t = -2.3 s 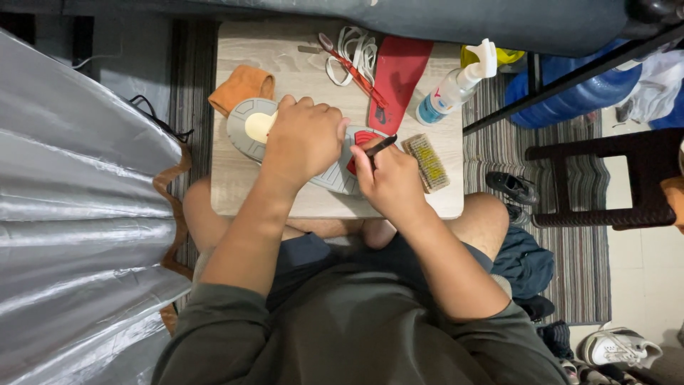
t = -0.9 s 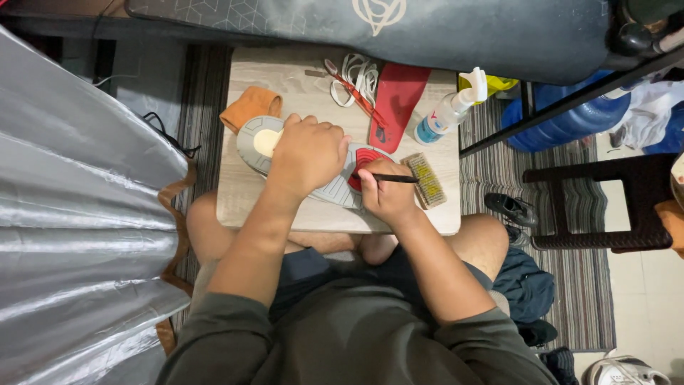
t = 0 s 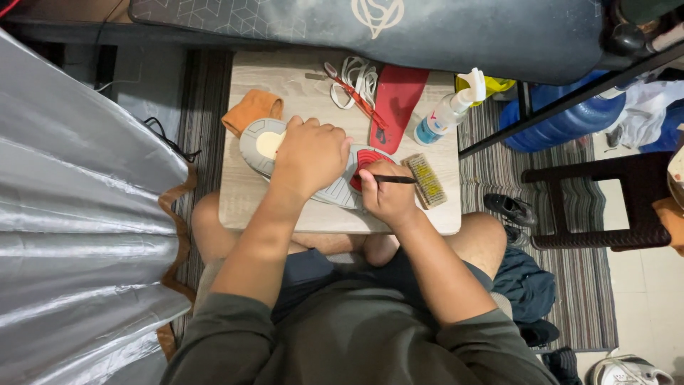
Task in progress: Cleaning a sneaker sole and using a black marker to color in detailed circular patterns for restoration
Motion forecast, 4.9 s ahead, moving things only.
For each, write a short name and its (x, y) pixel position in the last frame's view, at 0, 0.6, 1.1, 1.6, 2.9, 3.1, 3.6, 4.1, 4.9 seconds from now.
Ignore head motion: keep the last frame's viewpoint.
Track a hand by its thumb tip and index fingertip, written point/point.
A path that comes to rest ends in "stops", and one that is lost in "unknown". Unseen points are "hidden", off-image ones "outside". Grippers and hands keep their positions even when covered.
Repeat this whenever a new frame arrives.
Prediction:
black marker pen: (389, 179) (389, 180) (388, 182) (390, 183) (392, 187) (398, 181) (397, 177) (401, 168) (408, 163)
right hand: (360, 171)/(364, 177) (362, 173)/(364, 179) (362, 175)/(364, 180) (364, 174)/(366, 180) (362, 188)/(366, 187) (367, 183)/(368, 184) (370, 182)/(368, 181) (373, 177)/(373, 175) (380, 172)/(382, 170)

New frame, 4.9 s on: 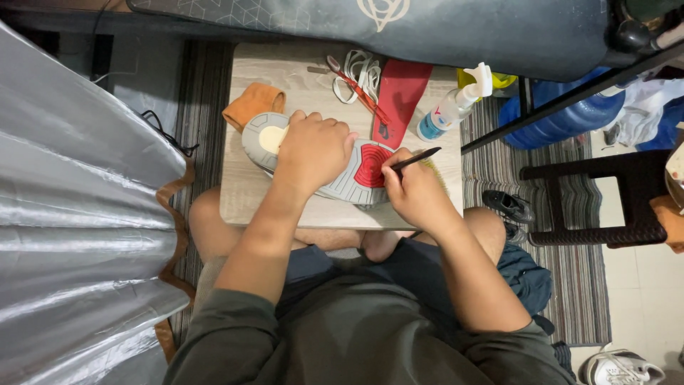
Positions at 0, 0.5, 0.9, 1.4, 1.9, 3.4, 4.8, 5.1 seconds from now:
black marker pen: (413, 159) (409, 160) (417, 155) (421, 154) (425, 149) (446, 170) (409, 212) (410, 209)
right hand: (385, 168)/(386, 166) (384, 168)/(384, 166) (387, 164)/(386, 160) (387, 162)/(388, 160) (390, 157)/(388, 156) (428, 162)/(419, 156) (398, 197)/(400, 199) (399, 196)/(401, 198)

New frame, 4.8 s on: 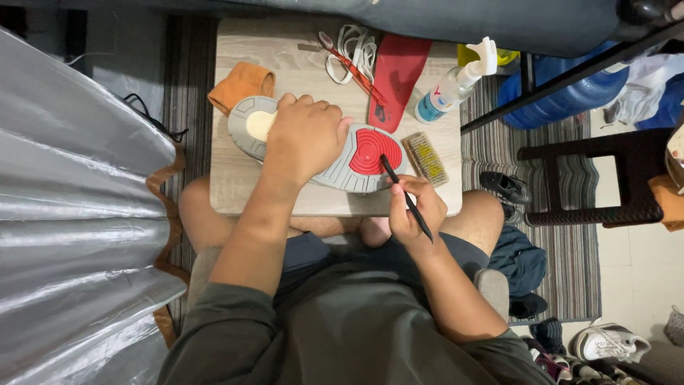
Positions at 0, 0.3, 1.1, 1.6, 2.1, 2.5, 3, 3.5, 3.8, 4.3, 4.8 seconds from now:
black marker pen: (407, 198) (408, 196) (424, 159) (424, 156) (410, 135) (412, 129) (407, 123) (380, 119) (370, 128) (401, 118) (389, 126)
right hand: (396, 183)/(398, 185) (397, 181)/(399, 183) (403, 156)/(405, 154) (400, 156)/(403, 151) (385, 139)/(386, 136) (388, 136)/(388, 133) (384, 134)/(383, 131) (376, 133)/(366, 131) (358, 140)/(350, 140) (376, 129)/(378, 128) (378, 138)/(369, 134)

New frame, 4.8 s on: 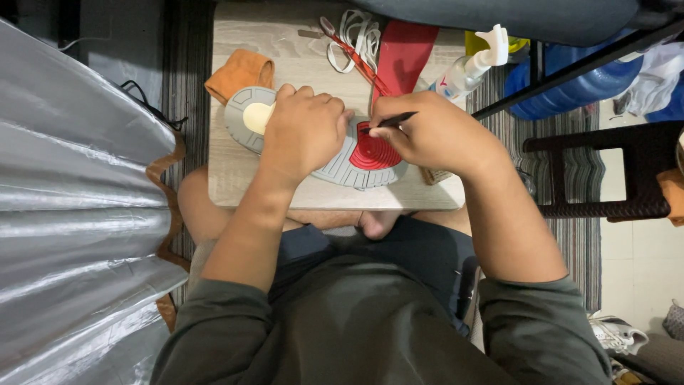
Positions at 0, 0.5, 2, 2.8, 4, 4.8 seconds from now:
black marker pen: (392, 121) (394, 124) (415, 122) (418, 135) (402, 150) (396, 147)
right hand: (380, 134)/(371, 129) (379, 135)/(367, 132) (396, 128)/(394, 134) (391, 141)/(396, 143) (364, 157)/(377, 163) (366, 144)/(376, 160)

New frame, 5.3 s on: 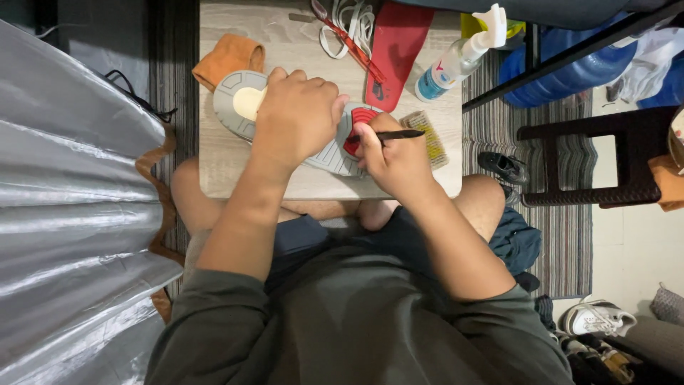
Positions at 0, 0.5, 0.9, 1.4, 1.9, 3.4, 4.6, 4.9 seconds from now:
black marker pen: (389, 135) (403, 177) (398, 179) (402, 182) (408, 174) (415, 163) (394, 146) (378, 144)
right hand: (362, 127)/(365, 146) (386, 157)/(381, 163) (379, 160)/(375, 165) (383, 163)/(378, 165) (385, 159)/(381, 164) (391, 155)/(390, 152) (363, 146)/(362, 146) (355, 142)/(354, 142)

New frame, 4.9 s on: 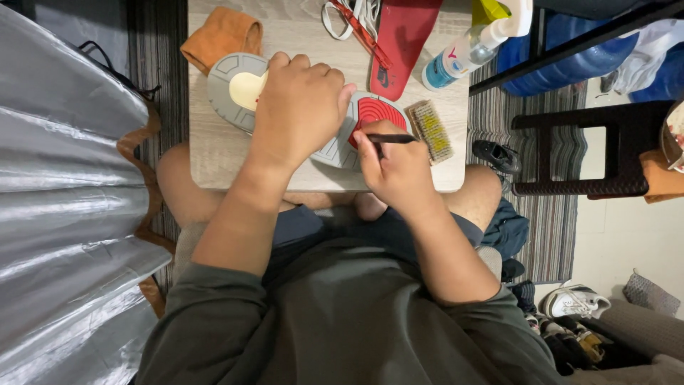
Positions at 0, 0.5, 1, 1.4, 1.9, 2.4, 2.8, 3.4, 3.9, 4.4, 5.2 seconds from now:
black marker pen: (386, 138) (402, 156) (425, 148) (420, 149) (431, 114) (437, 114) (423, 96) (396, 97) (450, 93) (407, 119) (385, 104)
right hand: (361, 136)/(360, 135) (368, 148)/(372, 154) (392, 141)/(393, 143) (384, 146)/(384, 150) (398, 121)/(392, 118) (399, 124)/(394, 126) (394, 107)/(384, 107) (371, 107)/(364, 110) (428, 100)/(407, 95) (431, 141)/(407, 108) (414, 102)/(391, 101)

